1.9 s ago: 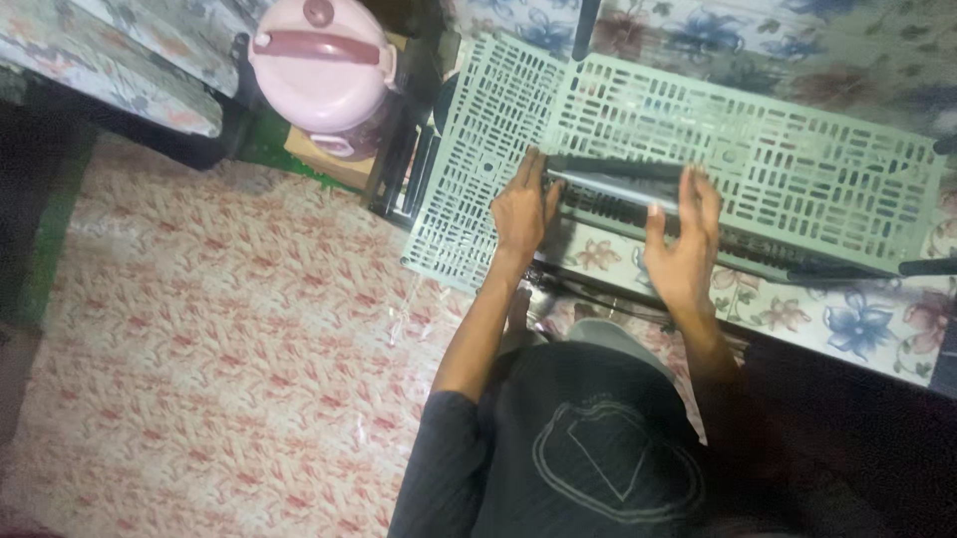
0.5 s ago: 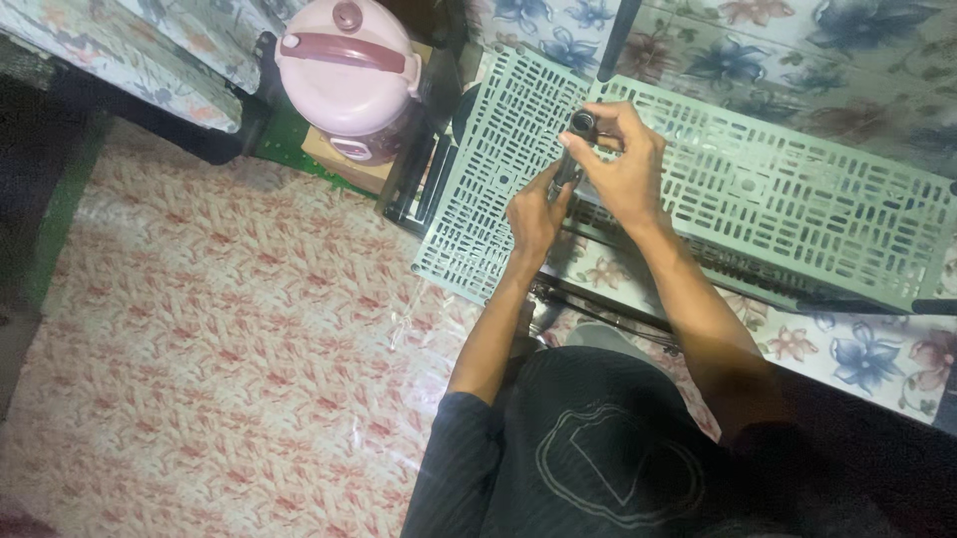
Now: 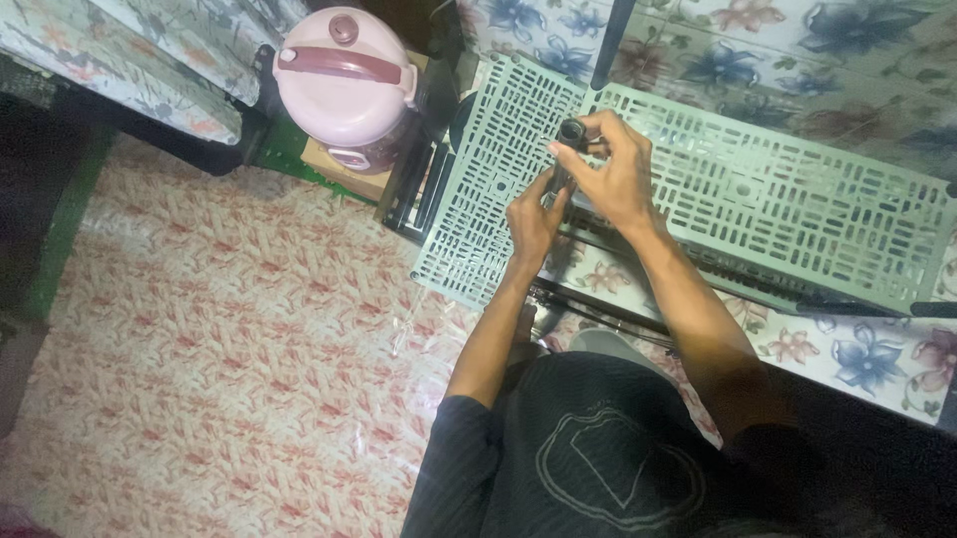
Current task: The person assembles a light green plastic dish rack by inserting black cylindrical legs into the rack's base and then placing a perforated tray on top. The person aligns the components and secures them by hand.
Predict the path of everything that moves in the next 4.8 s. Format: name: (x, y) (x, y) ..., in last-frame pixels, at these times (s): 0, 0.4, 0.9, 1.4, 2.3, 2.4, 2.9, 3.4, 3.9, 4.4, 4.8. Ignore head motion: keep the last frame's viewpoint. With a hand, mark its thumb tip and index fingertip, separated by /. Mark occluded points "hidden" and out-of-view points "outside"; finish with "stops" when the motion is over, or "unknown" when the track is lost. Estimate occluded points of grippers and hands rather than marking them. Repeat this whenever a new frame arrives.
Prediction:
black cylindrical rack leg: (567, 157) (561, 159) (562, 166) (564, 165) (573, 165) (571, 163) (563, 168) (556, 172) stops
left hand: (563, 190)/(552, 168) (560, 192)/(548, 168) (564, 193)/(553, 172) (568, 193)/(556, 172) (582, 169)/(579, 152) (583, 165)/(582, 151) (569, 190)/(555, 173) (560, 196)/(549, 181) (558, 198)/(546, 180) (555, 201)/(541, 180) (552, 205)/(539, 184)
right hand: (553, 146)/(572, 131) (559, 157)/(562, 108) (548, 158)/(570, 135) (558, 164)/(570, 131) (570, 164)/(577, 133) (569, 161)/(581, 127) (569, 165)/(566, 120) (556, 167)/(553, 128) (553, 170)/(548, 135) (552, 170)/(548, 128) (545, 174)/(542, 150)

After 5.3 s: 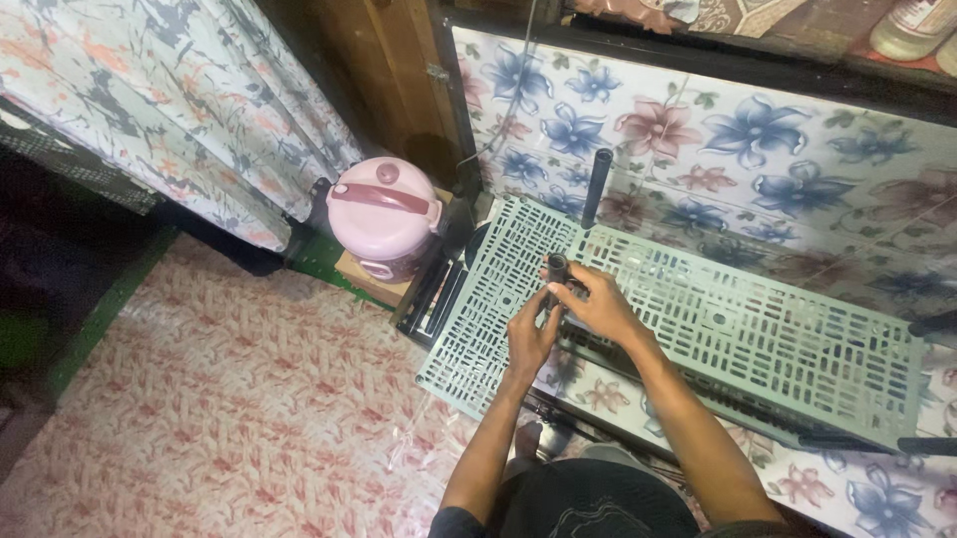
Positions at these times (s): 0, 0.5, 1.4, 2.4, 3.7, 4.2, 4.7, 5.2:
right hand: (553, 287)/(548, 261) (547, 290)/(554, 276) (542, 288)/(550, 265) (554, 289)/(549, 256) (547, 284)/(568, 273) (561, 294)/(561, 272) (562, 295)/(566, 271) (560, 291)/(576, 279)

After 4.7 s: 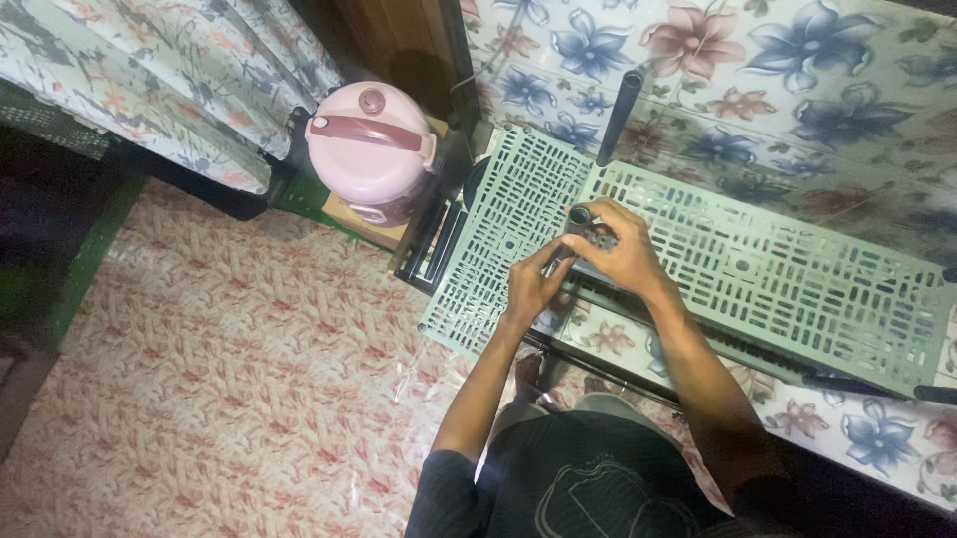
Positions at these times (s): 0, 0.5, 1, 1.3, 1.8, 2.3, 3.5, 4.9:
black cylindrical rack leg: (568, 239) (568, 240) (569, 248) (569, 247) (596, 242) stops
light green perforated tray: (511, 244) (511, 244) (511, 244) (511, 244) (511, 244) (511, 244) (497, 217) (871, 229)
left hand: (568, 262)/(560, 236) (571, 260)/(560, 238) (579, 251)/(568, 226) (575, 258)/(566, 231) (506, 310)/(470, 276) (496, 343)/(457, 295) (479, 290)/(450, 272) (726, 353)/(730, 349)
right hand: (567, 239)/(571, 212) (564, 235)/(582, 221) (569, 242)/(565, 204) (584, 251)/(582, 206) (498, 281)/(501, 245) (514, 281)/(525, 253) (525, 262)/(548, 232) (797, 300)/(779, 265)

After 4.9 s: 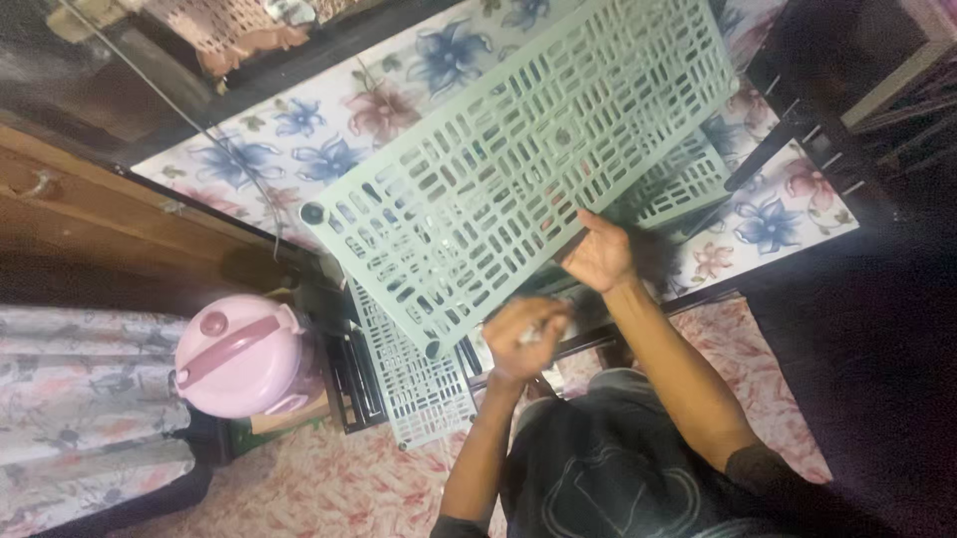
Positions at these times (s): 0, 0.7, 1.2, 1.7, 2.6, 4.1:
light green perforated tray: (562, 136) (588, 133) (548, 154) (555, 160) (622, 110) (554, 141)
left hand: (560, 313)/(562, 307) (499, 254)/(501, 257) (479, 256)/(481, 251) (585, 222)/(542, 186) (669, 20)/outside (334, 134)/(318, 105)
right hand: (582, 214)/(552, 198) (589, 199)/(559, 184) (635, 176)/(615, 166) (662, 172)/(639, 159) (747, 150)/(734, 116) (714, 153)/(694, 120)

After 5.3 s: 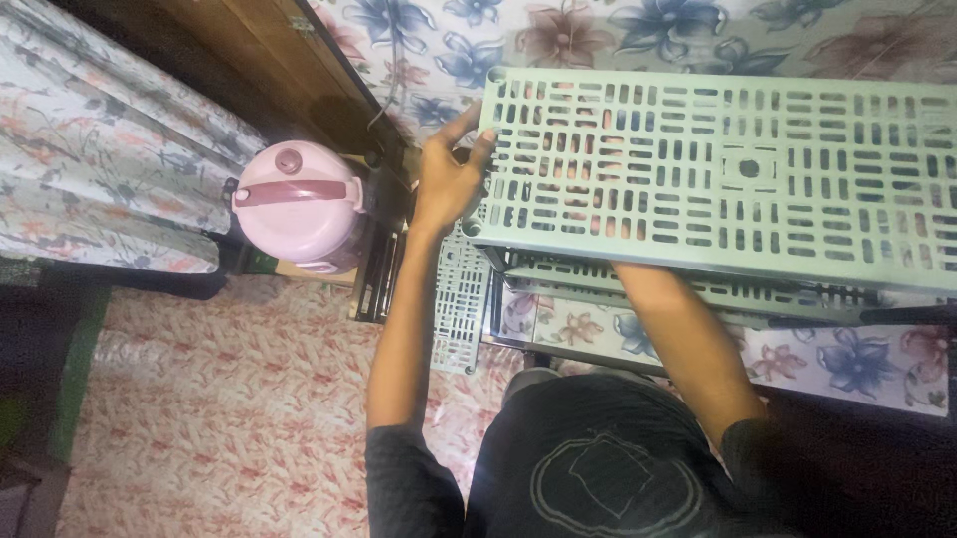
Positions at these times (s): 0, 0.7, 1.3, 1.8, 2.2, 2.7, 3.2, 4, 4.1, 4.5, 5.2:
light green perforated tray: (748, 167) (754, 164) (759, 167) (756, 162) (769, 179) (774, 204) (744, 186) (712, 160) (700, 155) (699, 170) (705, 171)
left hand: (494, 135)/(485, 105) (487, 123)/(483, 96) (512, 121)/(500, 86) (505, 125)/(497, 81) (484, 91)/(486, 64) (577, 133)/(568, 81) (580, 137)/(575, 77) (901, 140)/(908, 89) outside outside outside
right hand: (616, 148)/(592, 139) (614, 152)/(592, 142) (613, 157)/(594, 147) (618, 167)/(601, 157) (585, 336)/(559, 299) (668, 157)/(674, 107) (903, 160)/(918, 117) outside outside outside outside

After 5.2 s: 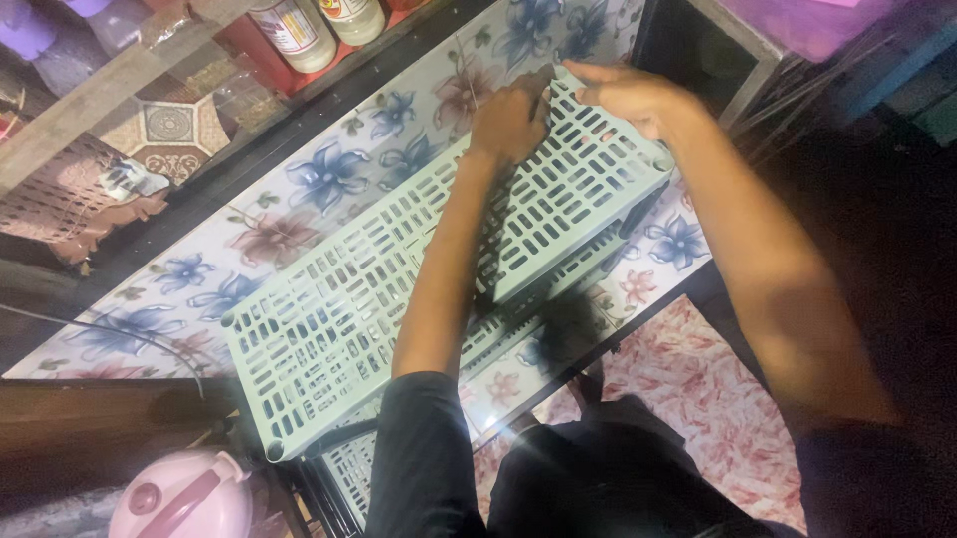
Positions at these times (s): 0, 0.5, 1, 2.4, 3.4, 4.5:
light green perforated tray: (437, 251) (441, 256) (428, 257) (376, 258) (353, 275) (344, 286)
left hand: (547, 95)/(550, 72) (549, 103)/(543, 92) (531, 125)/(519, 84) (192, 347)/(199, 339) (195, 401)/(198, 375) (292, 461)/(263, 458)
right hand: (577, 101)/(562, 71) (562, 106)/(560, 67) (555, 113)/(549, 72) (227, 355)/(204, 324) (239, 413)/(192, 399) (300, 451)/(226, 471)

